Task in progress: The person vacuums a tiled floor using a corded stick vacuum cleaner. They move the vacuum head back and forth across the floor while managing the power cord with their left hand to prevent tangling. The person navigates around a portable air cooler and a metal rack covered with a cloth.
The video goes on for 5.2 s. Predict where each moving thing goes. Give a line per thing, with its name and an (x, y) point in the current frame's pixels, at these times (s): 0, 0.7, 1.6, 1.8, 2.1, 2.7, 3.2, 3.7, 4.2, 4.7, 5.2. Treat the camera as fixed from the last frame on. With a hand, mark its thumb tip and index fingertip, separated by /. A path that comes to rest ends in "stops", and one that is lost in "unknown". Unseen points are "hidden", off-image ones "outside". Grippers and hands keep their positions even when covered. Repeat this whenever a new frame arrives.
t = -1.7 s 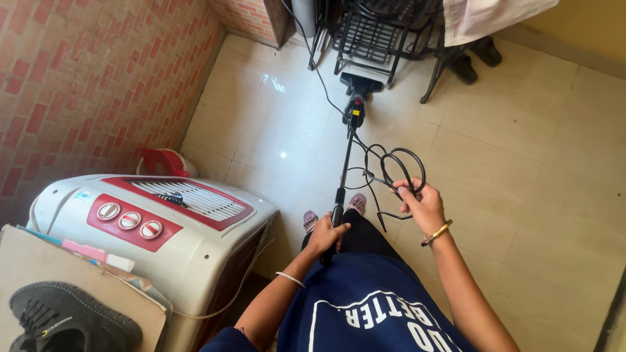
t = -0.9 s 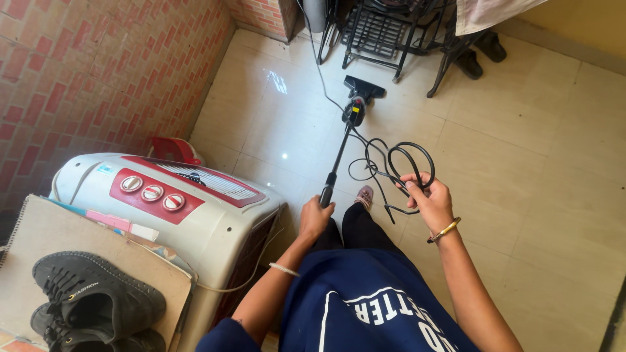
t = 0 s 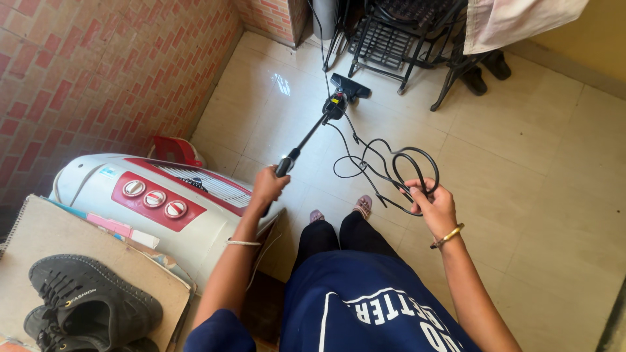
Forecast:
black stick vacuum cleaner: (333, 110) (321, 92) (319, 95) (324, 110) (343, 127) (359, 124) (345, 86) (357, 107) (365, 108) (467, 142) (511, 146)
black power cord: (398, 174) (390, 174) (366, 171) (374, 175) (422, 188) (451, 164) (429, 109) (447, 86) (495, 77) (524, 118) (559, 152)
left hand: (288, 177)/(282, 171) (261, 135)/(256, 135) (265, 140)/(260, 134) (284, 163)/(277, 157) (304, 189)/(295, 194) (362, 205)/(348, 202) (360, 163)/(340, 162) (410, 176)/(393, 180) (431, 155)/(420, 164) (518, 155)/(530, 156) (548, 170)/(560, 171)
right hand: (413, 188)/(408, 185) (406, 190)/(400, 187) (378, 189)/(373, 186) (390, 191)/(384, 189) (439, 204)/(431, 201) (468, 179)/(459, 182) (452, 118)/(445, 120) (473, 89)/(465, 92) (511, 70)/(501, 72) (541, 123)/(523, 114) (561, 119)/(545, 121)

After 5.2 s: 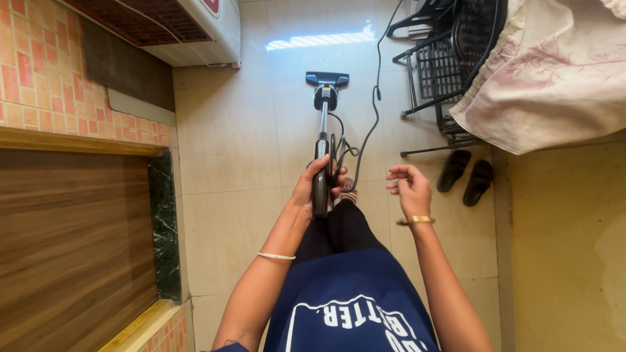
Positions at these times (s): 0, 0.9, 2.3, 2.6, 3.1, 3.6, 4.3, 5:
black stick vacuum cleaner: (325, 102) (335, 101) (338, 104) (329, 100) (347, 123) (339, 130) (341, 128) (344, 118)
black power cord: (346, 154) (387, 157) (358, 171) (356, 185) (388, 173) (380, 145) (380, 150) (377, 205)
left hand: (324, 154)/(330, 167) (335, 152)/(358, 156) (324, 138)/(331, 151) (285, 109)/(296, 121) (364, 163)/(376, 166) (343, 173)/(345, 187) (353, 173)/(352, 189) (352, 130)/(356, 145)
right hand: (401, 179)/(392, 169) (426, 142)/(415, 136) (351, 198)/(355, 191) (396, 242)/(402, 239) (385, 122)/(382, 136) (428, 68)/(423, 83) outside (350, 203)/(356, 179)

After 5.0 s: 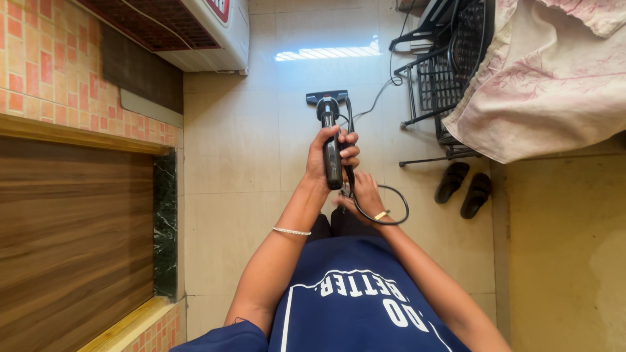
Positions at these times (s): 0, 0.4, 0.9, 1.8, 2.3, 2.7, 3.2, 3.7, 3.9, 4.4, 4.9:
black stick vacuum cleaner: (328, 115) (324, 114) (324, 121) (329, 167) (355, 193) (332, 168) (291, 103) (277, 34) (276, 4) outside outside
black power cord: (359, 200) (379, 182) (386, 211) (379, 253) (447, 261) (396, 217) (333, 169) (312, 98) (312, 71) (314, 31) (337, 39)
left hand: (334, 126)/(338, 141) (326, 141)/(331, 148) (347, 181)/(358, 184) (336, 218)/(345, 218) (308, 216)/(316, 212) (261, 214)/(271, 201) (219, 169)/(229, 152) (211, 133)/(222, 120) (213, 104)/(227, 92) (230, 93)/(241, 81) (252, 126)/(257, 114)
right hand: (336, 200)/(343, 177) (389, 194)/(391, 191) (347, 192)/(349, 191) (390, 253)/(396, 251) (468, 270)/(466, 263) (413, 214)/(416, 211) (331, 156)/(331, 155) (307, 89)/(310, 93) (307, 61)/(309, 66) (306, 11)/(310, 15) (337, 22)/(340, 23)

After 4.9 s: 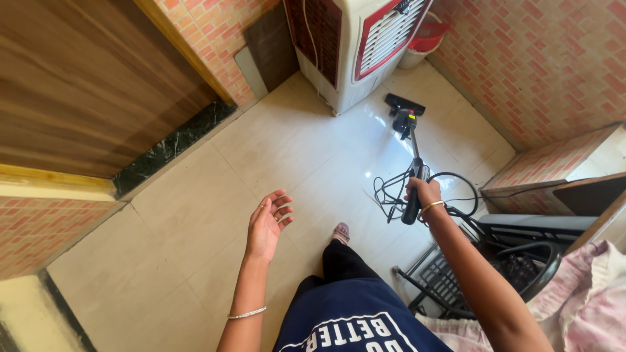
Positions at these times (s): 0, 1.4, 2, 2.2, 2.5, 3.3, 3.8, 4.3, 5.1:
black stick vacuum cleaner: (406, 125) (315, 164) (302, 101) (303, 96) (306, 104) (323, 120) (304, 111) (324, 174) (284, 191)
black power cord: (398, 193) (378, 216) (365, 137) (371, 126) (372, 143) (409, 146) (366, 149) (399, 224) (362, 222)
left hand: (268, 200)/(283, 192) (229, 293)/(234, 276) (241, 254)/(240, 241) (244, 258)/(241, 246) (250, 247)/(248, 235) (272, 218)/(270, 208) (265, 261)/(261, 250) (256, 276)/(254, 262) outside/(200, 343)
right hand: (409, 184)/(411, 186) (382, 209)/(388, 206) (370, 122)/(375, 120) (379, 109)/(384, 108) (377, 129)/(381, 126) (419, 141)/(422, 138) (370, 141)/(374, 139) (416, 209)/(420, 210) (371, 212)/(375, 209)

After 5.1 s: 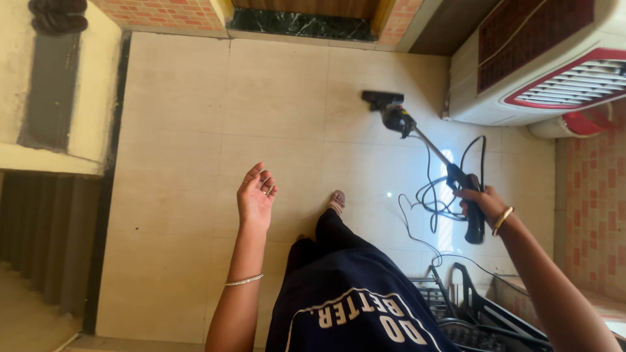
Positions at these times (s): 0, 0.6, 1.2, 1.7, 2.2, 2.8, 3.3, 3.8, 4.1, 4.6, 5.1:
black stick vacuum cleaner: (400, 121) (401, 62) (395, 61) (342, 112) (290, 128) (299, 54) (296, 33) (295, 100) (284, 151) (302, 172) (406, 152)
black power cord: (438, 198) (429, 131) (405, 132) (372, 198) (315, 211) (332, 122) (311, 117) (304, 191) (257, 248) (218, 231) (331, 189)
left hand: (258, 175)/(261, 165) (243, 135)/(245, 125) (262, 128)/(265, 119) (220, 148)/(227, 139) (179, 150)/(187, 141) (109, 140)/(117, 131) (153, 79)/(163, 74) (161, 34)/(173, 34) (171, 49)/(184, 49) (210, 62)/(223, 64) (244, 29)/(255, 32)
right hand: (457, 195)/(458, 197) (438, 125)/(441, 127) (414, 128)/(416, 128) (390, 204)/(393, 198) (330, 218)/(334, 216) (337, 122)/(340, 125) (323, 114)/(326, 117) (302, 216)/(307, 222) (239, 278)/(245, 286) (213, 244)/(212, 251) (333, 192)/(331, 197)

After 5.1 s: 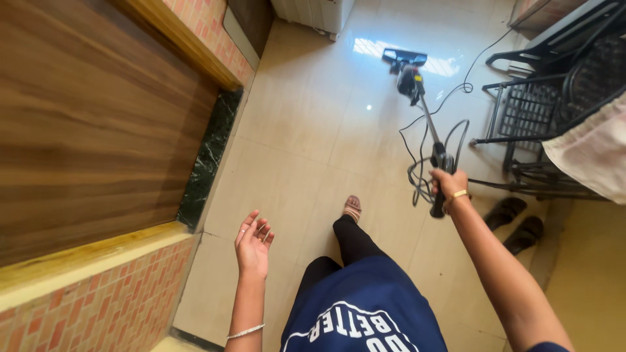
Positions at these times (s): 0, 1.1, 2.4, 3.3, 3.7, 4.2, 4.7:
black stick vacuum cleaner: (412, 86) (357, 142) (312, 96) (370, 140) (398, 151) (401, 141) (394, 135)
black power cord: (426, 174) (382, 245) (361, 170) (434, 235) (423, 245) (378, 202) (357, 186)
left hand: (255, 224)/(257, 212) (270, 201)/(277, 194) (216, 180)/(222, 170) (243, 152)/(250, 144) (322, 171)/(330, 169) (368, 222)/(366, 223) (344, 211)/(339, 211)
right hand: (431, 172)/(436, 176) (399, 265)/(404, 266) (364, 176)/(372, 181) (439, 245)/(448, 256) (408, 260)/(415, 266) (347, 247)/(366, 236) (365, 204)/(347, 201)

